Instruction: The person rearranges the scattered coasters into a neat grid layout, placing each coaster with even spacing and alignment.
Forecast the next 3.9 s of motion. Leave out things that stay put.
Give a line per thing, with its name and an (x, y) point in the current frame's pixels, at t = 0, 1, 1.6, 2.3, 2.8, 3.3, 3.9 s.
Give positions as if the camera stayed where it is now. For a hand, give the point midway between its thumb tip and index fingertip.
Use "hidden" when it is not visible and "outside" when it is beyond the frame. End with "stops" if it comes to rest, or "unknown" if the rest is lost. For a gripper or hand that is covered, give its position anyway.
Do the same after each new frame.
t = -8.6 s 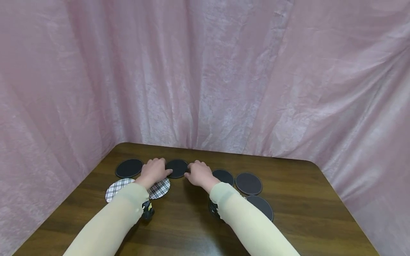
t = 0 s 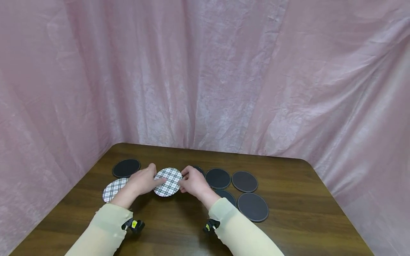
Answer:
white plaid coaster: (168, 182) (188, 192) (191, 198) (190, 199) (190, 200) (190, 200) (187, 204)
left hand: (159, 178) (174, 188) (178, 194) (176, 195) (176, 195) (175, 189) (152, 182)
right hand: (178, 178) (198, 187) (202, 194) (200, 195) (200, 195) (198, 191) (176, 183)

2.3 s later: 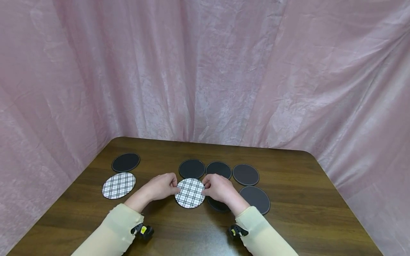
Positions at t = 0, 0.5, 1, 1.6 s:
left hand: (176, 189) (177, 189) (175, 183) (152, 176)
right hand: (200, 188) (200, 189) (199, 185) (175, 177)

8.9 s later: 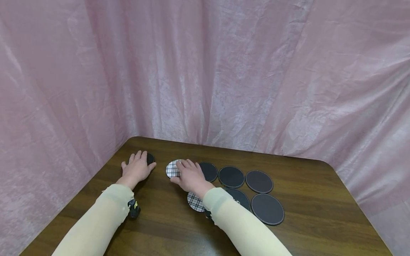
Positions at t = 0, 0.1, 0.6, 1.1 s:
black round coaster: (145, 160) (145, 160) (146, 162) (149, 169)
left hand: (149, 157) (147, 158) (147, 161) (150, 170)
right hand: (172, 170) (170, 171) (164, 174) (162, 176)

